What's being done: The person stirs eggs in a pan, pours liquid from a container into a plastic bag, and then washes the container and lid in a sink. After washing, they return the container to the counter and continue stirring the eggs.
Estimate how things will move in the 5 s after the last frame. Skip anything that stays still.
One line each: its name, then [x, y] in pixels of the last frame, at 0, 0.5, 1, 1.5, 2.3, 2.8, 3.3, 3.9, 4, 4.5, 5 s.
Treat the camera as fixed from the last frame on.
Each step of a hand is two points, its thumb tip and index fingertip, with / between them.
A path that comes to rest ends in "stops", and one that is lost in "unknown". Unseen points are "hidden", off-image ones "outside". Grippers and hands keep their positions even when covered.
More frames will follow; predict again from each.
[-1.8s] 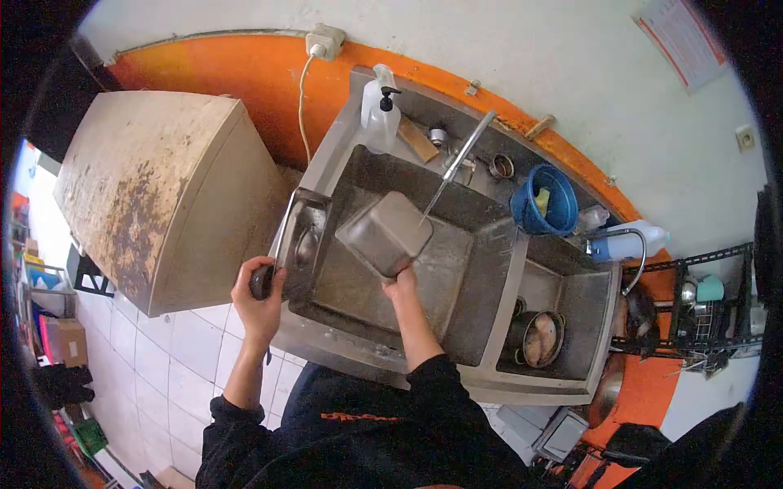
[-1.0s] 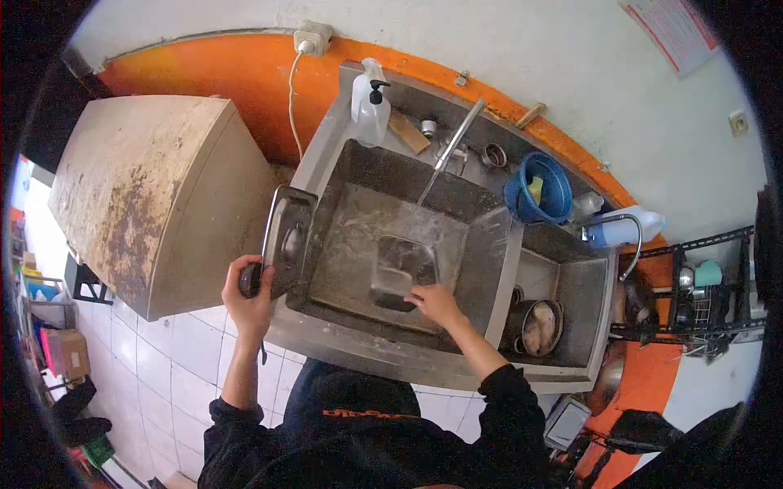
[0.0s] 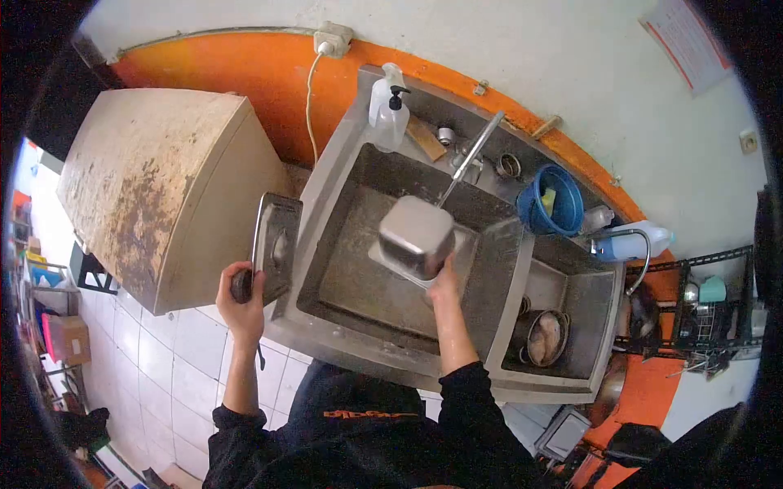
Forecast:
square steel container: [415, 238] [403, 225] [406, 250] [426, 285] [390, 276] [422, 224] [390, 262] [398, 213] [405, 212] [404, 247] [427, 287]
square steel lid: [278, 246] [315, 243] [311, 242] [312, 240] [290, 240] [285, 244] [284, 241] [276, 243] [278, 240] [347, 227] [357, 245]
small black ladle: [245, 297] [274, 291] [271, 290] [273, 285] [252, 288] [250, 294] [249, 291] [248, 319] [247, 320] [277, 274] [294, 296]
left hand: [260, 274]/[249, 268] [291, 270]/[279, 262] [287, 266]/[277, 259] [290, 262]/[281, 256] [268, 265]/[257, 258] [267, 272]/[255, 264] [265, 269]/[253, 261] [245, 269]/[237, 263] [243, 263]/[237, 258] [300, 217]/[305, 216] [312, 230]/[320, 227]
right hand: [449, 250]/[433, 243] [426, 226]/[419, 228] [420, 268]/[420, 257] [425, 321]/[414, 313] [396, 315]/[388, 309] [422, 265]/[417, 261] [408, 278]/[407, 274] [440, 209]/[429, 210] [423, 224]/[421, 216] [407, 257]/[403, 253] [445, 262]/[434, 257]

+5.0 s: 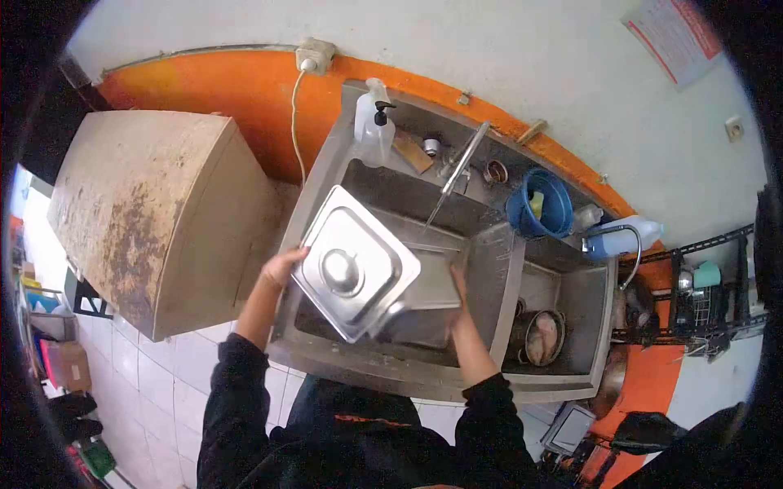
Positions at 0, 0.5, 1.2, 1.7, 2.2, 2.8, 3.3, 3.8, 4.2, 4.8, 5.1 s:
square steel container: [422, 300] [408, 282] [219, 362] outside outside hidden hidden hidden hidden hidden hidden
square steel lid: [351, 264] [349, 298] [219, 378] outside outside hidden hidden hidden hidden hidden hidden
small black ladle: [293, 319] [311, 337] [264, 452] outside outside hidden hidden hidden hidden hidden hidden
left hand: [306, 252]/[313, 248] [306, 297]/[315, 283] [208, 434]/[215, 414] outside unknown
right hand: [439, 274]/[428, 270] [417, 257]/[404, 256] [468, 152]/[458, 155] [242, 344]/[245, 335] [134, 488]/outside unknown

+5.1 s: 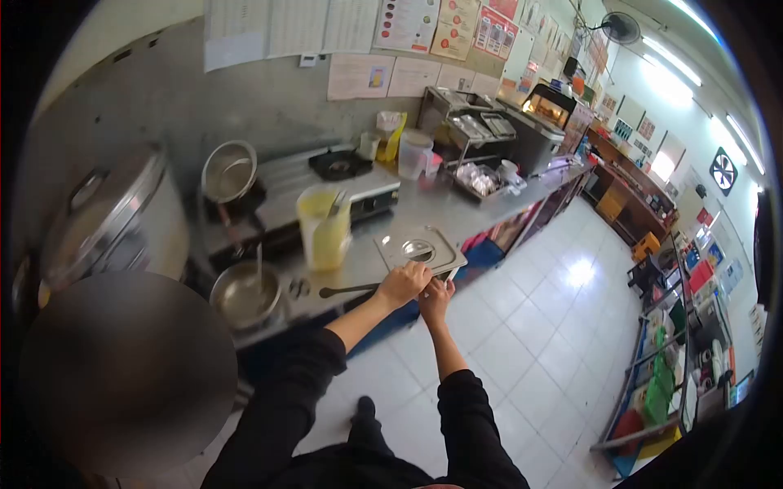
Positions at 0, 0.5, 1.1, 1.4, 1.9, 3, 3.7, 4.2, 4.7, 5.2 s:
square steel container: [422, 271] [419, 208] [415, 213] [415, 213] [415, 213] hidden hidden hidden hidden hidden
square steel lid: [418, 252] [416, 204] [412, 204] [409, 205] [409, 205] hidden hidden hidden hidden hidden
small black ladle: [355, 290] [378, 223] hidden hidden hidden hidden hidden hidden hidden hidden
gray slotted spatula: hidden hidden hidden hidden hidden hidden [31, 268] [41, 260] hidden [29, 295]
left hand: [421, 279]/[420, 276] [422, 218]/[422, 214] [435, 192]/[424, 179] [401, 262]/[396, 246] [112, 443]/[112, 441] [37, 337]/[40, 334] unknown
right hand: [421, 290]/[421, 287] [420, 232]/[424, 223] [429, 239]/[434, 232] [380, 284]/[384, 283] [80, 390]/[87, 392] unknown

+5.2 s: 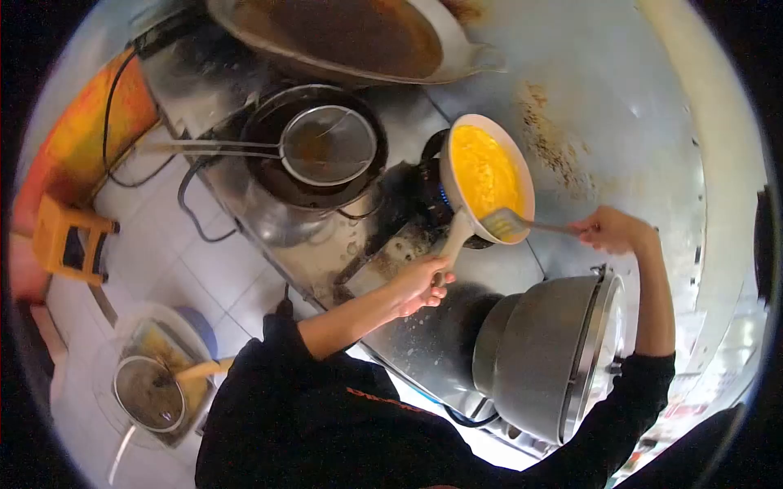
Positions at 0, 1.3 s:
gray slotted spatula: [524, 225] [526, 193]
right hand: [583, 239]/[573, 232] [593, 203]/[578, 192]

